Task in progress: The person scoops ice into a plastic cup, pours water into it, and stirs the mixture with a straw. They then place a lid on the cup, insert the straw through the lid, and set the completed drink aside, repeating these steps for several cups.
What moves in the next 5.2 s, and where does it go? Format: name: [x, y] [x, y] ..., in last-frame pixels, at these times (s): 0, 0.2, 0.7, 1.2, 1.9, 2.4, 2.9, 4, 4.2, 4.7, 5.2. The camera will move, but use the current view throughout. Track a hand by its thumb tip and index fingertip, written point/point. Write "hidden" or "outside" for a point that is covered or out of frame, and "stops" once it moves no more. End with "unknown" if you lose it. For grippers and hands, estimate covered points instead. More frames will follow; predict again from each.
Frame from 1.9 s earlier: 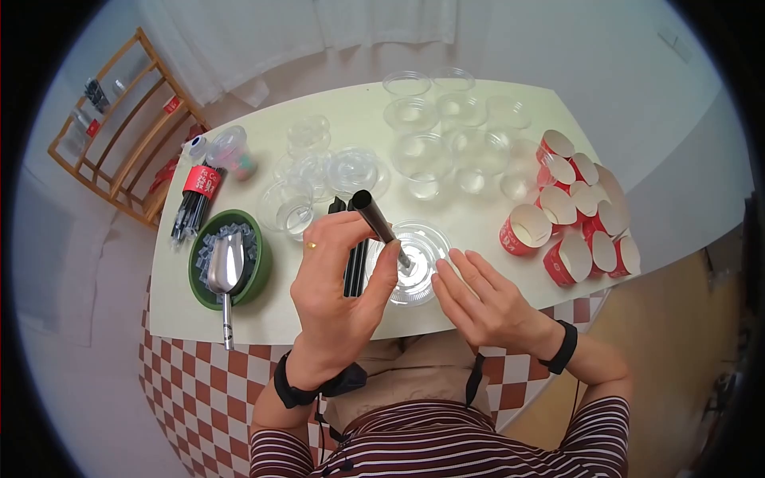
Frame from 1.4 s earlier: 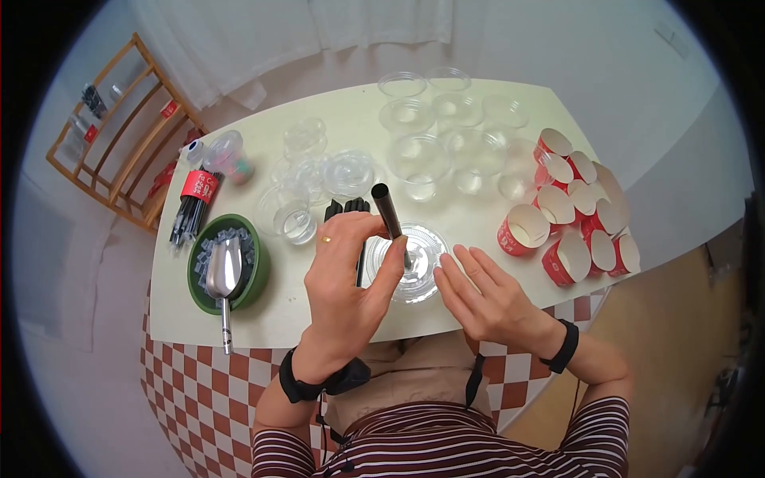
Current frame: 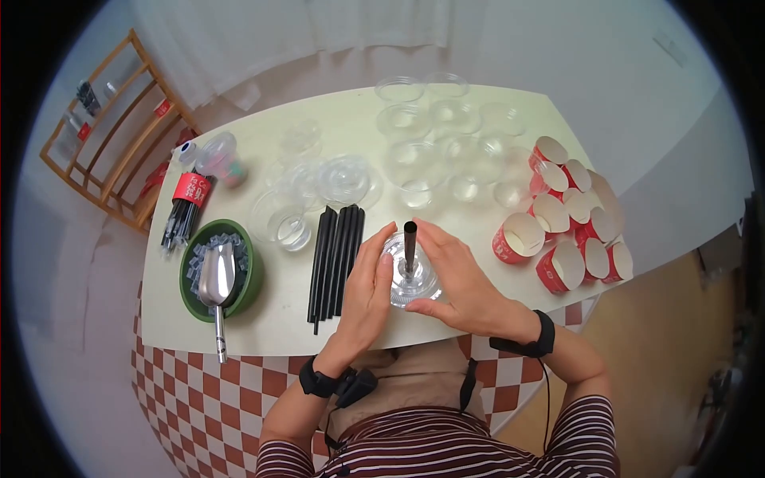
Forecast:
black straw: [410, 246] [410, 246] [410, 246] [407, 250] [425, 193] [460, 236] [465, 250] [593, 47] [546, 40] [518, 66] [517, 68]
clear plastic cup with lid: [410, 270] [409, 272] [407, 269] [409, 271] [439, 240] [450, 264] [447, 267] [563, 84] [529, 78] [509, 97] [509, 94]
red paper cup sleeve: [518, 239] [518, 239] [518, 239] [522, 239] [454, 289] hidden hidden [551, 98] [526, 88] [505, 108] [505, 103]
left hand: [383, 256]/[389, 227] [383, 254]/[393, 230] [381, 251]/[389, 231] [423, 311]/[361, 237] [460, 284]/[425, 216] [461, 305]/[422, 240] [459, 296]/[446, 249] [450, 320]/[453, 284] [451, 319]/[457, 291] stops
right hand: [409, 306]/[420, 228] [406, 308]/[418, 231] [404, 315]/[425, 240] [502, 273]/[513, 250] [468, 311]/[469, 299] [454, 309]/[485, 237] [438, 310]/[456, 238] [555, 74]/[572, 60] [517, 64]/[538, 56] [493, 88]/[515, 79] [526, 88]/[533, 86]

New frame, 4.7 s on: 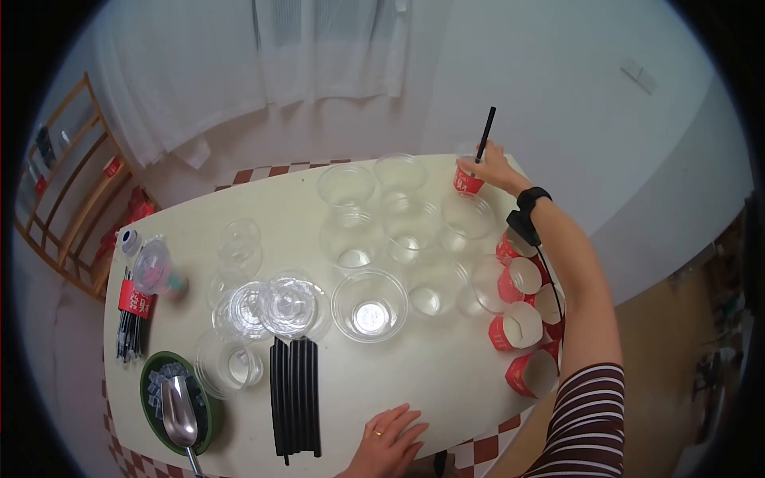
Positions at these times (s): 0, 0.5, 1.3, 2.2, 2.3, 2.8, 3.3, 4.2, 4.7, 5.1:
clear plastic cup: [464, 222] [464, 222] [467, 232] [366, 466] [349, 471] outside outside outside outside [177, 473]
metal ice scoop: [178, 417] [178, 417] [178, 417] [178, 417] [178, 417] [178, 417] [178, 417] [176, 408] [164, 389] [177, 401]
left hand: [415, 444]/[424, 426] [419, 444]/[426, 426] [418, 445]/[425, 428] [407, 474]/[336, 421] [391, 477]/[326, 427] outside/[325, 444] outside/[312, 450] outside outside/[159, 475] outside/[156, 459]
right hand: [456, 164]/[479, 148] [496, 168]/[503, 160] [493, 215]/[493, 212] [398, 433]/[383, 420] [373, 441]/[361, 425] [313, 411]/[296, 409] [293, 415]/[273, 411] [185, 455]/[186, 443] [170, 433]/[156, 420] [165, 430]/[167, 418]

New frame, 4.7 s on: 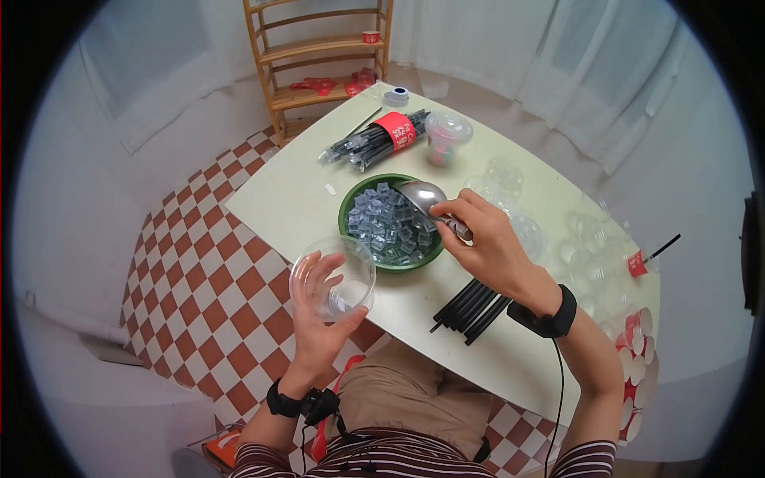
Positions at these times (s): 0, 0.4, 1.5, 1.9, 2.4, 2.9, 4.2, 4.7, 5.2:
clear plastic cup: [333, 280] [343, 266] [336, 265] [334, 262] [332, 259] [325, 249] [328, 252] [329, 254] [326, 259]
metal ice scoop: [426, 201] [422, 218] [414, 219] [414, 227] [402, 228] [403, 219] [384, 237] [407, 225] [400, 233]
left hand: [366, 311]/[314, 251] [365, 294]/[330, 237] [360, 291]/[326, 236] unknown
right hand: [442, 227]/[437, 208] [449, 220]/[441, 217] [460, 233]/[447, 220] [470, 248]/[451, 235] [456, 249]/[439, 235] [432, 259]/[423, 233] [461, 296]/[438, 259] [457, 279]/[446, 243] [430, 270]/[420, 244]

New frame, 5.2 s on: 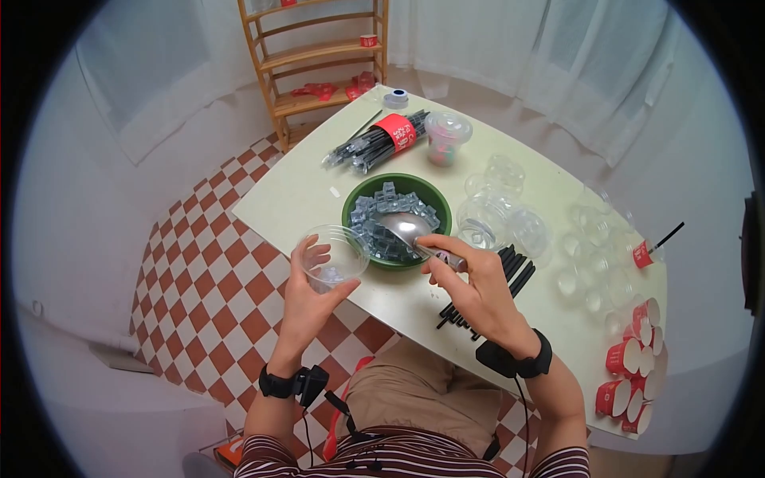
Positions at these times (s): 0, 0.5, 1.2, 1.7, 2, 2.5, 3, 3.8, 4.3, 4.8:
clear plastic cup: [332, 259] [331, 259] [334, 258] [339, 268] [403, 313] [553, 332] [556, 321] stops
metal ice scoop: [404, 232] [414, 228] [396, 233] [410, 224] [426, 220] stops
clear plastic cup of water: [479, 229] [479, 229] [479, 229] [479, 229] [479, 229] [479, 229] [479, 229] [479, 229] [476, 229] [500, 240]
left hand: [356, 283]/[315, 237] [356, 281]/[315, 238] [358, 283]/[317, 236] [362, 304]/[326, 242] [426, 373]/[379, 256] [546, 365]/[542, 300] [471, 296]/[469, 254] [472, 279]/[448, 236] [483, 254]/[456, 210] [505, 270]/[484, 223]
right hand: [433, 266]/[423, 241] [474, 250]/[455, 236] [470, 283]/[447, 254] [456, 260]/[438, 245] [472, 278]/[449, 269] [535, 363]/[566, 326] [537, 348]/[576, 314] [530, 345]/[567, 310] [533, 354]/[572, 324] [543, 380]/[571, 355]

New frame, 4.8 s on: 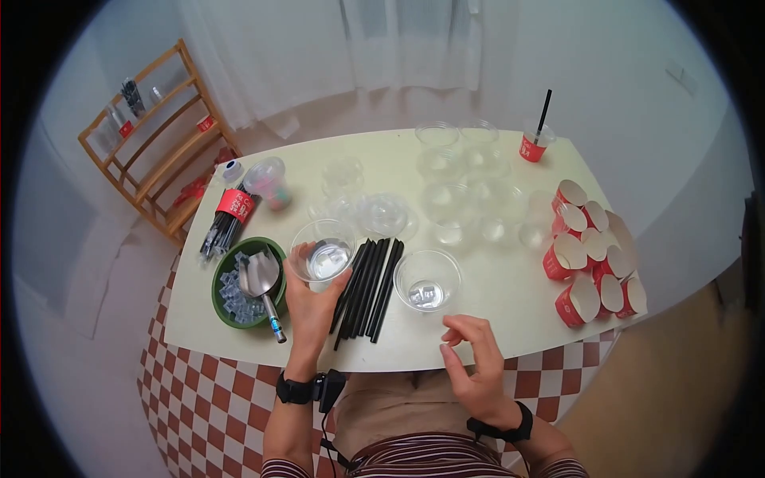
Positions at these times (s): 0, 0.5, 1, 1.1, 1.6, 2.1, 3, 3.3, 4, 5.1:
clear plastic cup of water: [323, 252] [368, 289] [372, 289] [372, 291] [370, 295] [370, 295] [371, 293] [358, 283] [332, 262] [316, 248]
left hand: [347, 272]/[307, 245] [381, 325]/[348, 273] [376, 323]/[355, 264] [374, 324]/[353, 265] stops
right hand: [443, 351]/[449, 315] [381, 359]/[400, 297] [379, 361]/[401, 302] [378, 362]/[399, 303] [375, 363]/[392, 308] [375, 361]/[390, 308] unknown

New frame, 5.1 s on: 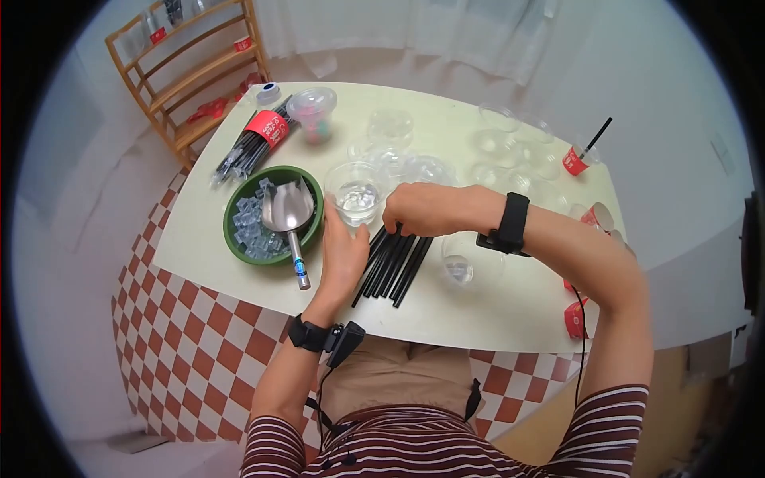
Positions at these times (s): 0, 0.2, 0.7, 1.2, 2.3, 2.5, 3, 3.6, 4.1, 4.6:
black straw: hidden hidden [423, 244] [424, 253] [510, 260] [510, 258] [513, 251] [513, 254] [496, 264] [492, 271]
left hand: [361, 225]/[326, 191] [368, 254]/[339, 219] [385, 295]/[379, 262] [380, 290]/[378, 253] [475, 294]/[456, 242] stops
right hand: [410, 229]/[393, 228] [402, 237]/[385, 233] [411, 311]/[405, 295] [411, 319]/[402, 307] [514, 253]/[516, 244] [515, 251]/[519, 242] [516, 247]/[521, 239] [517, 249]/[520, 243] [505, 259]/[506, 251] [503, 269]/[500, 257]

